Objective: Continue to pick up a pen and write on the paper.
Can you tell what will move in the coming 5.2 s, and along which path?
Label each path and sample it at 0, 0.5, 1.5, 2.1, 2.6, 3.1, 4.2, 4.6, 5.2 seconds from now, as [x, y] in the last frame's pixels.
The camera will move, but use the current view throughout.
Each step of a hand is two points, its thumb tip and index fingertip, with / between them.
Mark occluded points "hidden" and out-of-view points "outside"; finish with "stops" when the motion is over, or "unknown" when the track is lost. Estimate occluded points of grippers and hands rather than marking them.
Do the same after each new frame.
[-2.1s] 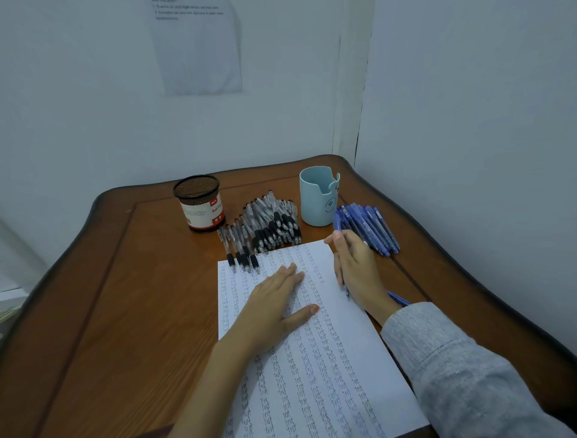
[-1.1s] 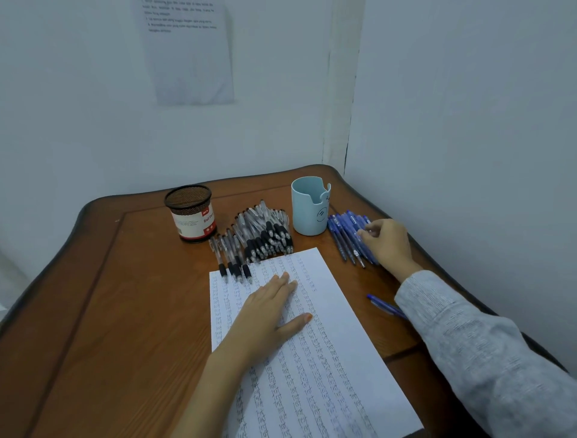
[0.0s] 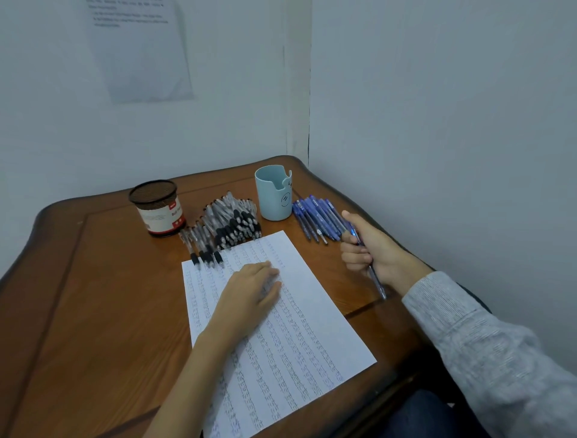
blue pen: [368, 262] [337, 263] [306, 235] [306, 235] [306, 235] [307, 235] [298, 228] [299, 234] [302, 239]
left hand: [280, 281]/[280, 266] [278, 277]/[278, 262] [285, 282]/[277, 258] [285, 282]/[277, 259] [285, 282]/[277, 258] [285, 282]/[277, 259] [284, 282]/[276, 259] [284, 282]/[276, 260] [283, 280]/[270, 256]
right hand: [342, 214]/[355, 241] [307, 231]/[294, 229] [287, 246]/[296, 253] [286, 249]/[293, 253] [287, 248]/[295, 253] [288, 248]/[297, 252] [295, 222]/[282, 228] [288, 224]/[286, 227] [297, 221]/[287, 234]

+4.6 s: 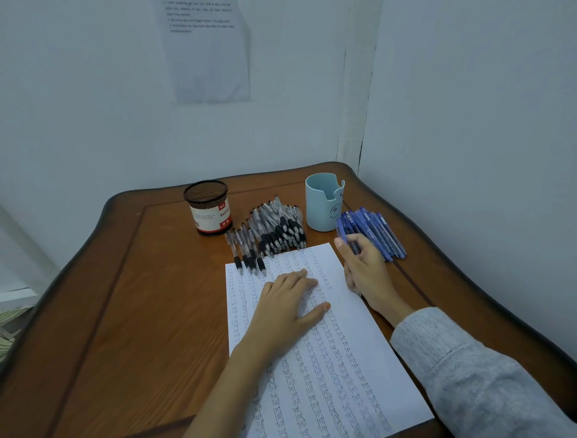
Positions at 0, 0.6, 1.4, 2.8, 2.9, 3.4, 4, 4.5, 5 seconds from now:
blue pen: [349, 251] [352, 257] [384, 237] hidden hidden hidden hidden hidden hidden
black mesh pen holder: [209, 209] [209, 209] [209, 209] [210, 208] [207, 209] [202, 262] [200, 287] [198, 283] [200, 281]
left hand: [328, 302]/[321, 275] [327, 299]/[315, 270] [327, 296]/[315, 267] [226, 199]/[182, 180] [223, 199]/[175, 183] [223, 267]/[187, 226] [223, 291]/[187, 248] [221, 288]/[186, 244] [225, 289]/[188, 243]
right hand: [337, 238]/[334, 241] [347, 236]/[335, 249] [377, 219]/[380, 216] [295, 279]/[289, 271] [293, 282]/[288, 271] [298, 280]/[290, 274] [306, 275]/[296, 270] [250, 223]/[278, 192] [245, 234]/[275, 201]

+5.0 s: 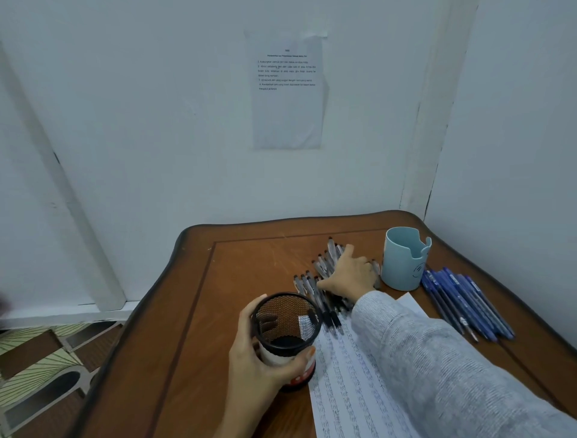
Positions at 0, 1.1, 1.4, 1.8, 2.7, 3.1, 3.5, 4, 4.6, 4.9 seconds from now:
black mesh pen holder: [288, 341] [289, 345] [293, 346] [288, 346] [283, 343] [279, 341] [265, 336] [263, 330] stops
bunch of black pens: [346, 271] [355, 261] [338, 246] [301, 271] [292, 297] [288, 302] [272, 296] stops
bunch of black pens: [320, 300] [320, 300] [320, 300] [320, 300] [320, 300] [320, 300] [320, 300] [324, 286] stops
left hand: [316, 356]/[277, 296] [319, 358]/[279, 296] [324, 359]/[278, 296] [319, 359]/[276, 294] [314, 349]/[262, 287] [314, 347]/[257, 287] [297, 337]/[243, 287] stops
right hand: [316, 284]/[348, 251] [351, 277]/[364, 226] [313, 254]/[345, 195] [267, 273]/[306, 229] [266, 283]/[284, 253] [300, 247]/[280, 247] [337, 254]/[330, 244] [293, 294]/[328, 256] [312, 291]/[329, 258] [314, 291]/[329, 268]

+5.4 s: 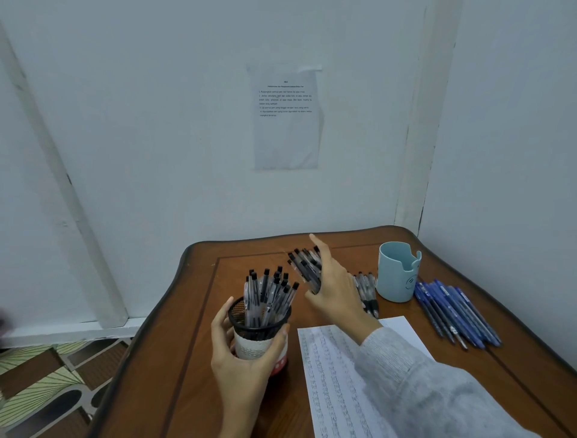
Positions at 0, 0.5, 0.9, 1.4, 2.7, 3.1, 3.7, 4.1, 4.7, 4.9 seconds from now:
black mesh pen holder: [259, 338] [268, 343] [277, 343] [275, 344] [347, 378] [373, 384] [375, 376] [368, 363] [350, 356] [341, 350]
bunch of black pens: [266, 303] [267, 307] [284, 311] hidden hidden hidden hidden hidden hidden hidden
bunch of black pens: [317, 279] [302, 263] [315, 242] [282, 271] [379, 323] [397, 316] [409, 318] [395, 313] hidden hidden
left hand: [291, 337]/[242, 297] [300, 343]/[255, 301] [310, 349]/[264, 300] [311, 348]/[261, 299] [390, 372]/[321, 311] [427, 387]/[349, 309] [423, 377]/[345, 296] [413, 358]/[324, 281] [386, 351]/[310, 288] [374, 346]/[307, 285]
right hand: [306, 290]/[311, 233] [275, 245]/[311, 206] [293, 225]/[329, 199] [260, 266]/[294, 216] [347, 281]/[362, 237] [335, 305]/[376, 235] [342, 314]/[382, 237] [359, 307]/[385, 208] [350, 263]/[331, 249] [340, 271]/[319, 241]

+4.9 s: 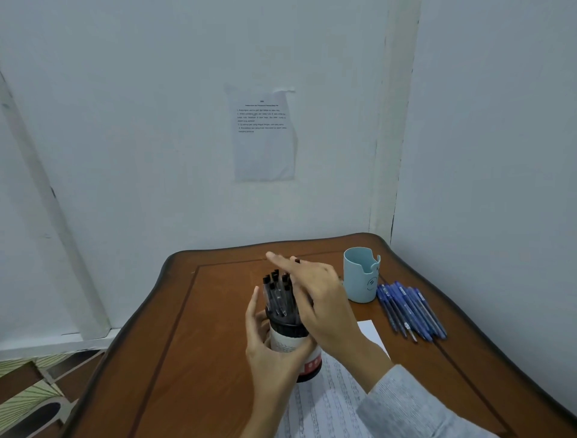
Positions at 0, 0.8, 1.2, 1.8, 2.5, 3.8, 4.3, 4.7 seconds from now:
black mesh pen holder: [295, 342] [263, 327] [256, 330] [259, 331] [264, 333] [281, 337] stops
bunch of black pens: [318, 293] [318, 293] [321, 292] [319, 288] [319, 244] [291, 288] [290, 283] hidden
left hand: [324, 338]/[267, 286] [287, 320]/[235, 287] [278, 320]/[233, 297] [283, 323]/[239, 295] [290, 324]/[245, 293] [305, 331]/[262, 298] [299, 335]/[263, 294] [305, 331]/[261, 296]
right hand: [292, 272]/[273, 246] [316, 296]/[311, 299] [325, 300]/[325, 303] [307, 301]/[326, 282] [306, 228]/[316, 223] [285, 268]/[275, 257] [254, 299]/[313, 238] [269, 273]/[283, 238]

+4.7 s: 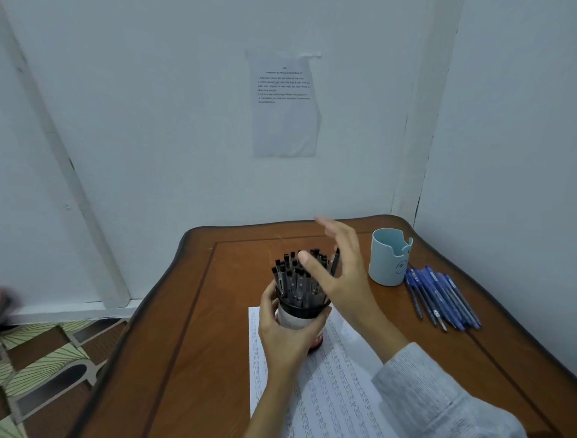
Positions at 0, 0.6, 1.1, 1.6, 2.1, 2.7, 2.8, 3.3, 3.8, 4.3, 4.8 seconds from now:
black mesh pen holder: [301, 318] [305, 319] [297, 314] [277, 296] stops
light blue pen cup: [389, 256] [389, 256] [389, 256] [389, 256] [389, 256] [389, 256] [389, 256] [387, 253] [354, 288] [352, 291] [361, 298]
bunch of blue pens: [438, 298] [438, 298] [438, 298] [438, 298] [438, 298] [438, 298] [438, 298] [438, 298] [434, 290] [407, 291] [420, 266]
left hand: [332, 313]/[286, 276] [335, 315]/[290, 275] [323, 310]/[279, 277] [295, 289]/[254, 265] [298, 295]/[252, 263] [402, 276]/[372, 242] [408, 268]/[372, 233] [405, 259]/[371, 230] [375, 304]/[338, 259] [372, 308]/[336, 262] [387, 312]/[345, 261]
right hand: [299, 252]/[314, 214] [322, 248]/[311, 222] [333, 325]/[328, 305] [359, 332]/[354, 310] [366, 334]/[363, 316] [407, 367]/[393, 332] [407, 371]/[390, 332] [400, 366]/[389, 332] [408, 285]/[433, 270] [396, 296]/[410, 271] [398, 277]/[417, 226]

